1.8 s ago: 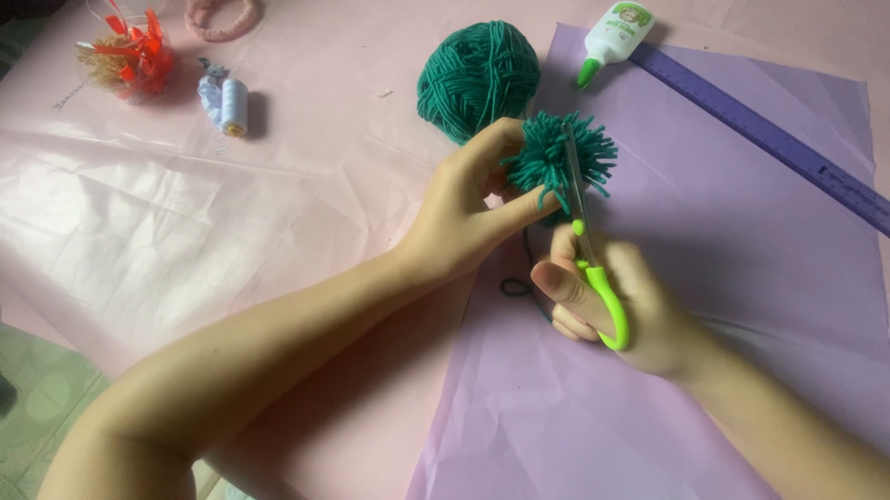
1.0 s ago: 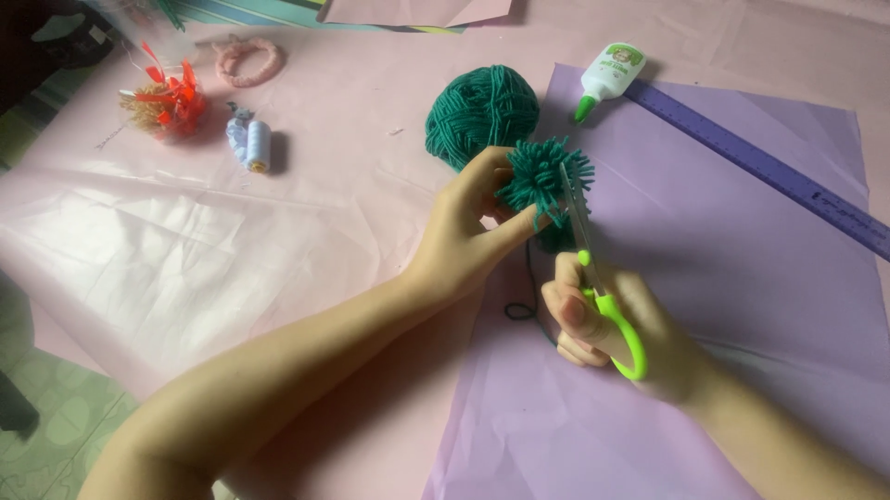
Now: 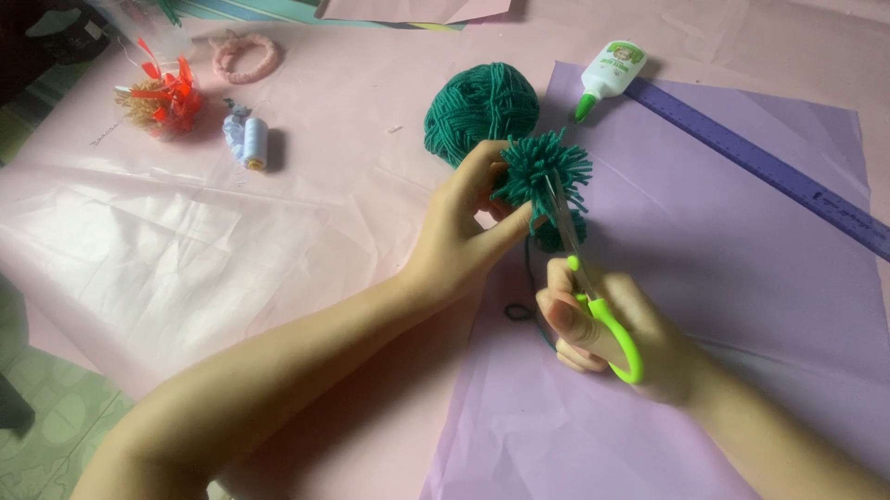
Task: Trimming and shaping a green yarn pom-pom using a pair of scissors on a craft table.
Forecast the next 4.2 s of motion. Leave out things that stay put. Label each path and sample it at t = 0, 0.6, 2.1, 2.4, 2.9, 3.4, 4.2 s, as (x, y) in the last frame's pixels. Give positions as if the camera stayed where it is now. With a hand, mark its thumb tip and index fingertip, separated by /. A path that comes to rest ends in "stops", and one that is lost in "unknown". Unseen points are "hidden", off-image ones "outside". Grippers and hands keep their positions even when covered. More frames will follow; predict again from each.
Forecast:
shaggy green yarn pom-pom: (541, 174) (549, 187) (544, 192) (542, 191) (543, 191) (547, 197) (550, 198)
left hand: (532, 205)/(525, 163) (547, 218)/(530, 190) (542, 218)/(486, 210) (540, 219)/(487, 208) (538, 222)/(487, 209) (542, 224)/(487, 216) (547, 224)/(507, 217)
right hand: (549, 307)/(579, 322) (548, 307)/(572, 320) (543, 298)/(561, 309) stops

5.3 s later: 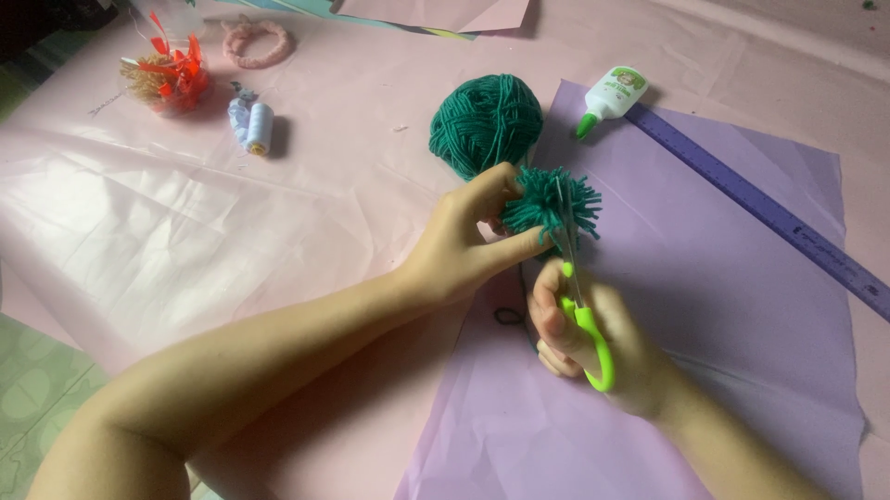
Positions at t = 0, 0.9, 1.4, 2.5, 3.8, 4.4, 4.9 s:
shaggy green yarn pom-pom: (551, 206) (573, 215) (578, 219) (571, 226) (570, 212) (553, 200) (544, 177)
scissors with lime green handles: (573, 283) (657, 227) (649, 229) (665, 230) (667, 241) (687, 242) (586, 280)
left hand: (546, 230)/(509, 215) (552, 250)/(572, 197) (557, 229)/(552, 215) (552, 213)/(523, 218) (530, 183)/(534, 195) (541, 207)/(551, 169) (536, 192)/(537, 158)
right hand: (544, 312)/(553, 319) (587, 237)/(603, 234) (580, 242)/(605, 215) (592, 238)/(604, 230) (582, 245)/(602, 230) (642, 244)/(619, 246) (564, 300)/(575, 321)

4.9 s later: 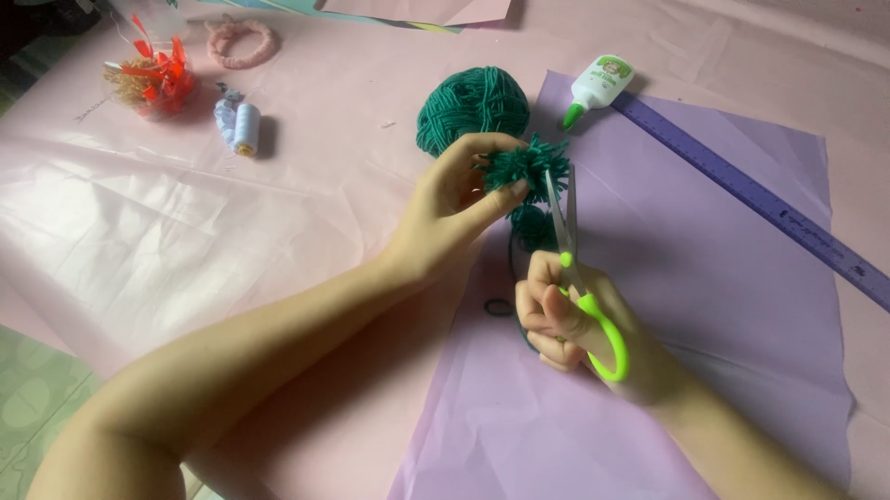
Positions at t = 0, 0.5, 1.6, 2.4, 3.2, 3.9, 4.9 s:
shaggy green yarn pom-pom: (528, 169) (533, 176) (545, 193) (548, 186) (553, 189) (554, 193) (561, 194)
left hand: (521, 184)/(521, 150) (524, 190)/(523, 156) (539, 199)/(543, 175) (538, 207)/(532, 162) (538, 213)/(528, 182) (543, 216)/(530, 187) (546, 223)/(523, 205)
right hand: (548, 291)/(563, 312) (544, 291)/(556, 311) (518, 279)/(544, 308) (516, 276)/(539, 302) (518, 274)/(537, 302) (526, 274)/(537, 299) (547, 281)/(550, 301)

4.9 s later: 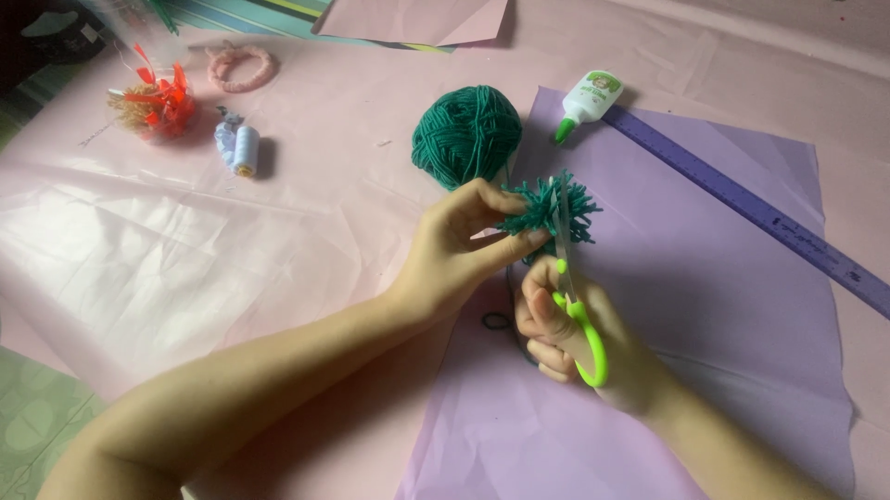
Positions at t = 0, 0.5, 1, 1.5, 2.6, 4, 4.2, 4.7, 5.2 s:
shaggy green yarn pom-pom: (551, 210) (553, 215) (551, 213) (550, 215) (547, 208) (551, 237) (547, 235) (552, 223) (526, 186)
scissors with lime green handles: (566, 281) (562, 281) (563, 280) (566, 278) (576, 278) (640, 247) (644, 244) (663, 242) (585, 289)
left hand: (538, 239)/(514, 221) (540, 241)/(521, 199) (538, 238)/(525, 203) (534, 234)/(523, 212) (529, 223)/(515, 204) (533, 219)/(512, 238) (529, 209)/(506, 233) (547, 250)/(543, 207) (527, 216)/(499, 191)
right hand: (539, 296)/(544, 315) (537, 297)/(542, 318) (533, 297)/(544, 317) (535, 293)/(543, 313) (547, 296)/(557, 309) (563, 249)/(578, 234) (569, 245)/(579, 237) (582, 236)/(594, 237) (570, 317)/(564, 337)

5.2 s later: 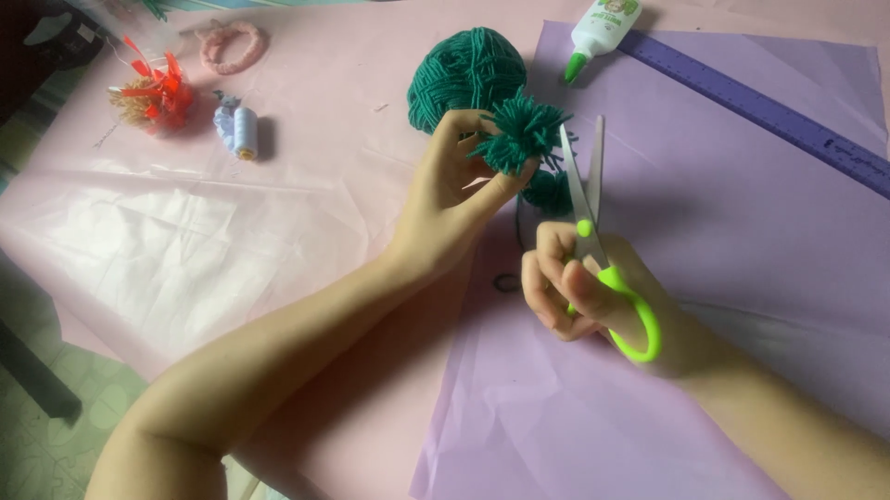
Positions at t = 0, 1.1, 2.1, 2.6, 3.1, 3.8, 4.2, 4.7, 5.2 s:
shaggy green yarn pom-pom: (524, 133) (538, 144) (541, 147) (528, 140) (524, 139) (523, 142) (524, 145) stops
scissors with lime green handles: (590, 240) (572, 233) (572, 230) (593, 231) (573, 241) (570, 236) stops
left hand: (528, 167)/(495, 142) (540, 179)/(505, 164) (542, 184)/(514, 163) (534, 175)/(498, 154) (522, 176)/(492, 144) (527, 180)/(503, 139) (524, 184)/(502, 145) (532, 191)/(506, 148) (534, 192)/(509, 147)
right hand: (570, 273)/(573, 294) (527, 261)/(568, 282) (526, 256)/(566, 277) (553, 258)/(578, 277) (544, 264)/(573, 288) (531, 262)/(566, 283) stops

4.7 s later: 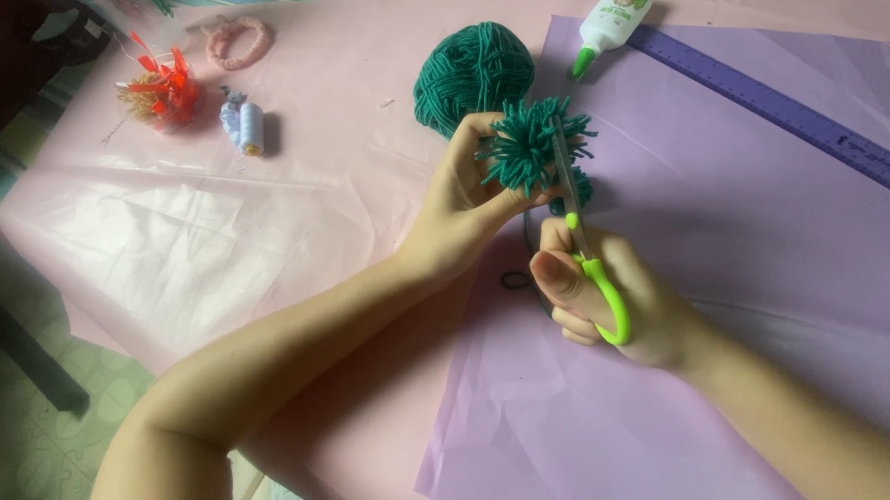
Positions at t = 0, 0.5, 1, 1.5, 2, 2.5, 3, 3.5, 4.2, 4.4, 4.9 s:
shaggy green yarn pom-pom: (537, 143) (537, 144) (537, 139) (560, 159) (569, 171) (563, 167) (527, 127) (517, 131) (517, 129) (519, 136) (505, 145)
scissors with lime green handles: (577, 235) (574, 234) (644, 223) (686, 184) (666, 182) (665, 179) (749, 141) (673, 155) (591, 212) (583, 220) (574, 241)
left hand: (541, 186)/(515, 143) (543, 187)/(518, 142) (538, 175)/(514, 142) (554, 184)/(552, 150) (554, 203)/(557, 147) (551, 190)/(552, 146) (513, 141)/(510, 96) (498, 128)/(498, 107) (509, 135)/(522, 99) (509, 133)/(524, 100) (480, 115)/(507, 123)
right hand: (540, 262)/(571, 281) (538, 264)/(568, 277) (561, 243)/(604, 248) (593, 182)/(614, 152) (572, 198)/(598, 162) (580, 195)/(598, 170) (619, 205)/(663, 122) (604, 180)/(623, 118) (561, 239)/(569, 248) (553, 249)/(567, 263) (557, 291)/(570, 281)

